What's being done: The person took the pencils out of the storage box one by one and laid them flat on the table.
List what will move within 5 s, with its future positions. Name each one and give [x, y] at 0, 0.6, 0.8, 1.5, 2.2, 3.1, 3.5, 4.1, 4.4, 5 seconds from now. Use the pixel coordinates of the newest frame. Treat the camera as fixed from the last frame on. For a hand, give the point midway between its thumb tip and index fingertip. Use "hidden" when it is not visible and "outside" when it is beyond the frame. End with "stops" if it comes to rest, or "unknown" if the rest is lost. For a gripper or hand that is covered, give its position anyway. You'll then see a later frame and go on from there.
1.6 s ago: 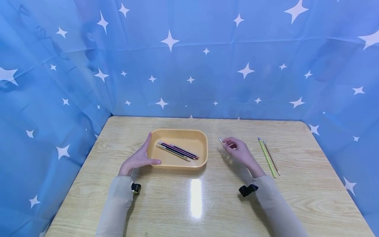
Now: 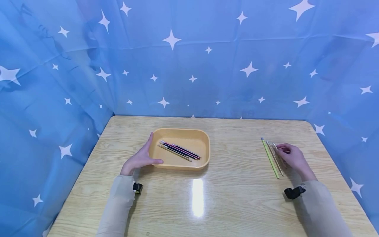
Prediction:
right hand: [281, 148] [282, 150] [282, 150] [279, 145] [252, 143] [225, 139] [216, 139] [200, 142] [195, 143] [187, 146]

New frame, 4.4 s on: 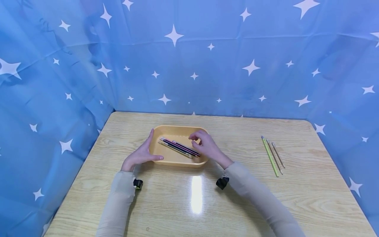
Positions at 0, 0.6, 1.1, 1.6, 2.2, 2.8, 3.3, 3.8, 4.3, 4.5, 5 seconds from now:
short black pencil with white eraser: [186, 147] [186, 147] [186, 147] [185, 147] [185, 147] [184, 145] [188, 136] [198, 135] [210, 138] [214, 140] [226, 142]
right hand: [195, 141] [187, 143] [187, 147] [186, 147] [187, 148] [185, 143] [190, 136] [200, 134] [212, 136] [216, 138] [229, 140]

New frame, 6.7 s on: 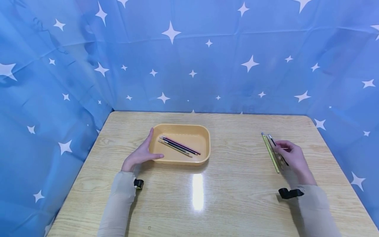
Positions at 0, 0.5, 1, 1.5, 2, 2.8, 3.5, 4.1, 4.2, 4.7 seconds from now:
right hand: [281, 145] [287, 146] [288, 146] [287, 146] [289, 144] [282, 138] [271, 140] [246, 136] [242, 135] [226, 132]

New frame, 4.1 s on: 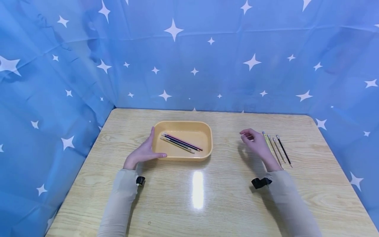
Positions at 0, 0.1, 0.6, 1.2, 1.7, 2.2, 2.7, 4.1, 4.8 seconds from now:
right hand: [247, 134] [243, 134] [227, 131] [204, 134] [195, 136] [189, 139] [186, 140] [185, 141] [185, 137]

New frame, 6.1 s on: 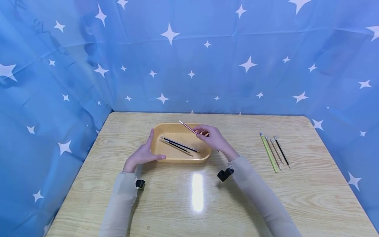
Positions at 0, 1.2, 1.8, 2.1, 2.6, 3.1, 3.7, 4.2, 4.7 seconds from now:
long red striped pencil: [197, 134] [224, 141] [239, 147] [247, 148] [257, 150] [263, 152] stops
right hand: [199, 133] [225, 136] [240, 141] [248, 143] [260, 144] [267, 145] stops

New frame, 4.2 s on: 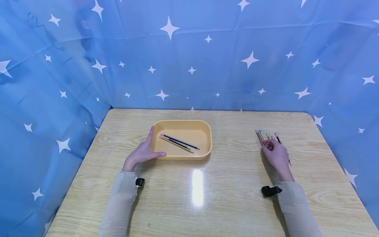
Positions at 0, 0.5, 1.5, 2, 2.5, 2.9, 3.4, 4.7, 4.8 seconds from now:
right hand: [270, 144] [269, 143] [244, 140] [224, 134] [203, 133] [196, 135] [190, 138] [186, 143] [186, 143]

